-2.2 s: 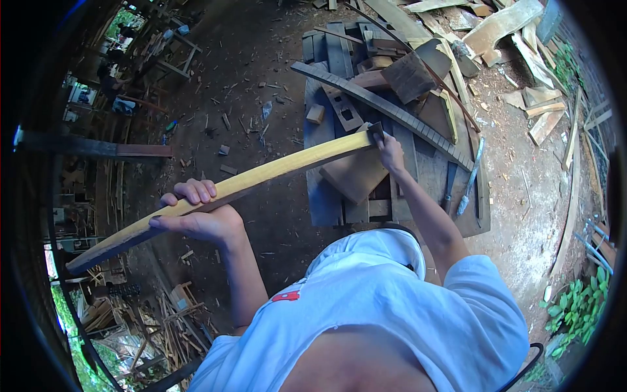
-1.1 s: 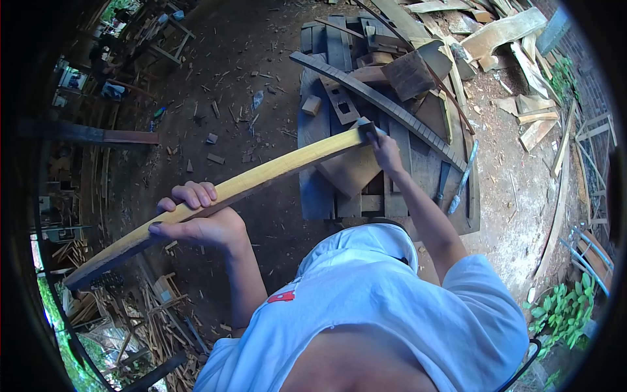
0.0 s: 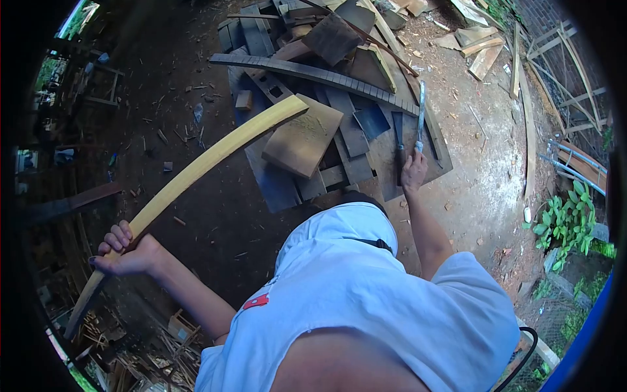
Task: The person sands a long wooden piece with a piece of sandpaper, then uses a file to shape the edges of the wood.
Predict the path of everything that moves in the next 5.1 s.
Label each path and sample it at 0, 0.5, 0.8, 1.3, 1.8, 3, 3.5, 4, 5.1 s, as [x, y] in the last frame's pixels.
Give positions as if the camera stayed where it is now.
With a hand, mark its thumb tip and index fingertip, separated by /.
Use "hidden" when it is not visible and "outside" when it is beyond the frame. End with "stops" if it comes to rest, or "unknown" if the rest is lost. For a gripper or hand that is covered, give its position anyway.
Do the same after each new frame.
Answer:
long curved yellow wooden piece: [181, 182] [178, 180] [174, 194] [167, 205] [167, 198] [173, 197] [174, 196] [171, 196] [167, 202]
long metal file: [421, 118] [422, 119] [349, 111] [265, 130] [269, 126] [303, 119] [301, 117] [278, 121] [260, 126]
left hand: [89, 256]/[108, 248] [92, 224]/[114, 224] [102, 230]/[121, 235] [105, 234]/[124, 240] [103, 223]/[120, 231] [111, 227]/[132, 237] [110, 226]/[130, 236] [106, 220]/[125, 230] [110, 225]/[130, 234]
right hand: [410, 156]/[416, 149] [414, 144]/[422, 136] [345, 131]/[348, 112] [304, 147]/[287, 131] [307, 142]/[282, 122] [331, 136]/[311, 117] [327, 135]/[307, 115] [313, 138]/[290, 117] [308, 142]/[285, 123]

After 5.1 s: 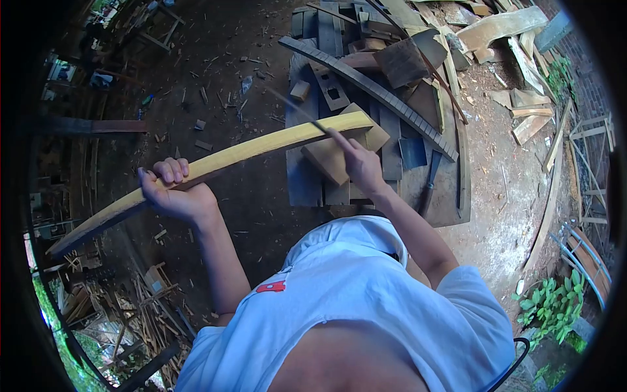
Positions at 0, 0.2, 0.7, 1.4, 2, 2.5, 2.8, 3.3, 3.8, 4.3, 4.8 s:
long curved yellow wooden piece: [209, 166] [201, 171] [184, 177] [188, 189] [196, 188] [194, 186] [214, 170] [219, 163] [224, 164] [224, 160] [229, 156]
long metal file: [315, 123] [346, 119] [312, 126] [348, 126] [359, 123] [390, 121] [285, 133] [288, 131] [261, 145] [301, 130] [338, 123]
left hand: [141, 168]/[159, 184] [143, 170]/[160, 183] [142, 171]/[159, 181] [147, 182]/[161, 195] [150, 187]/[166, 198] [151, 184]/[163, 187] [189, 157]/[201, 166] [188, 156]/[202, 166] [153, 185]/[173, 184] [155, 179]/[175, 180] [157, 175]/[173, 175]
right hand: [353, 154]/[339, 129] [363, 144]/[351, 121] [346, 150]/[327, 126] [372, 151]/[358, 129] [379, 147]/[371, 124] [403, 153]/[394, 130] [337, 158]/[314, 133] [334, 162]/[311, 137] [316, 175]/[287, 148] [344, 162]/[323, 137] [368, 154]/[353, 130]

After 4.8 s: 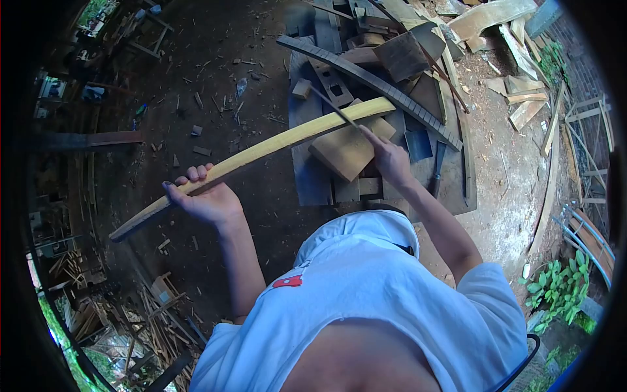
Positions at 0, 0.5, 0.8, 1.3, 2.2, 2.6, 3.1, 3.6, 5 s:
long metal file: [348, 120] [359, 118] [295, 130] [313, 119] [235, 147] [269, 137] [313, 122] [339, 115] [216, 154]
right hand: [379, 149]/[363, 126] [382, 147]/[370, 123] [337, 157]/[315, 133] [351, 147]/[333, 122] [296, 170]/[262, 144] [321, 163]/[293, 136] [350, 146]/[328, 123] [365, 145]/[349, 120] [280, 180]/[241, 150]

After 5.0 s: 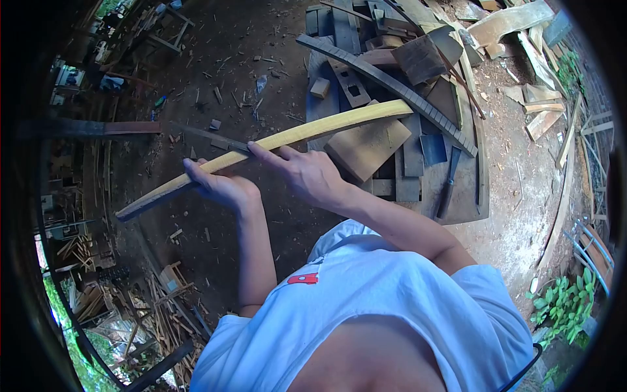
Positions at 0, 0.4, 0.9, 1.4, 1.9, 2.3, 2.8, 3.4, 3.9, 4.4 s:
long curved yellow wooden piece: [253, 149] [252, 156] [261, 153] [271, 142] [247, 132] [239, 138] [237, 125] [229, 131] [227, 137] [227, 143]
long metal file: [231, 145] [302, 127] [362, 116] [387, 114] [350, 107] [307, 113] [327, 107] [298, 104] [308, 107] [326, 110]
left hand: [184, 162]/[193, 163] [185, 174]/[199, 171] [186, 172]/[193, 168] [226, 146]/[217, 128] [172, 141]/[202, 142] [228, 116]/[244, 129] [222, 102]/[243, 120] [212, 112]/[233, 127] [214, 119]/[233, 132] [212, 125]/[231, 138]
right hand: [292, 174]/[256, 143] [343, 162]/[320, 130] [384, 150]/[374, 121] [405, 143]/[400, 121] [375, 145]/[371, 115] [347, 159]/[328, 120] [349, 146]/[341, 114] [339, 138]/[324, 109] [343, 144]/[326, 113] [358, 149]/[344, 120]

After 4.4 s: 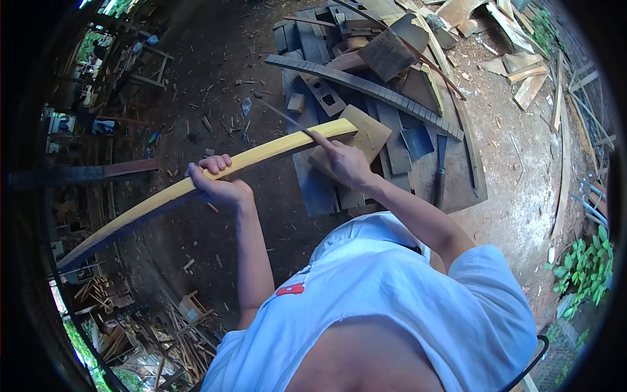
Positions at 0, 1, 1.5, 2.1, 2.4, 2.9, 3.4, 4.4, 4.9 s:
long curved yellow wooden piece: [206, 177] [209, 190] [208, 190] [206, 184] [208, 192] [209, 194] [208, 191] [199, 156] [204, 125]
long metal file: [298, 126] [284, 143] [311, 133] [279, 139] [353, 130] [353, 129] [351, 128] [355, 108] [355, 124]
left hand: [189, 164]/[209, 172] [193, 180]/[209, 186] [196, 175]/[211, 184] [191, 170]/[207, 178] [193, 179]/[208, 186] [193, 181]/[208, 187] [192, 179]/[208, 185] [177, 154]/[203, 130] [183, 137]/[225, 102]
right hand: [336, 158]/[317, 133] [325, 169]/[303, 144] [342, 161]/[325, 136] [320, 164]/[296, 140] [377, 156]/[363, 135] [372, 155]/[360, 133] [370, 151]/[359, 129] [370, 131]/[364, 111] [369, 143]/[365, 122]

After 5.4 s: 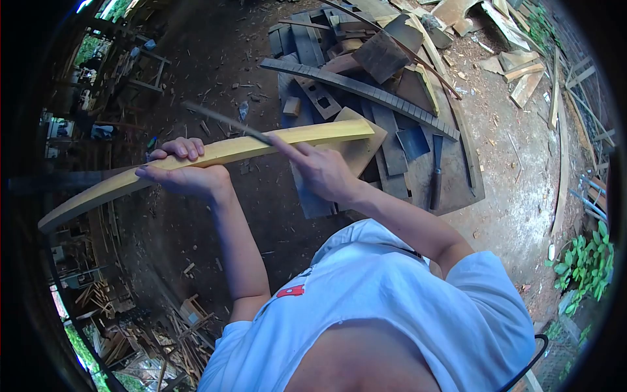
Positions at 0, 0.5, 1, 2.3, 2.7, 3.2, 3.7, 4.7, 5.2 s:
long curved yellow wooden piece: [196, 159] [201, 161] [206, 159] [201, 171] [201, 176] [200, 179] [200, 183] [179, 192] [204, 187]
long metal file: [250, 131] [213, 145] [283, 122] [363, 127] [371, 128] [367, 128] [342, 128] [367, 127] [156, 212]
left hand: [134, 176]/[165, 156] [149, 153]/[177, 165] [152, 151]/[179, 162] [153, 165]/[180, 172] [153, 170]/[180, 176] unknown
right hand: [305, 168]/[277, 135] [281, 176]/[246, 143] [328, 157]/[310, 129] [375, 151]/[366, 129] [381, 151]/[374, 130] [378, 150]/[371, 127] [362, 153]/[350, 129] [382, 150]/[374, 131] [220, 233]/[179, 207]

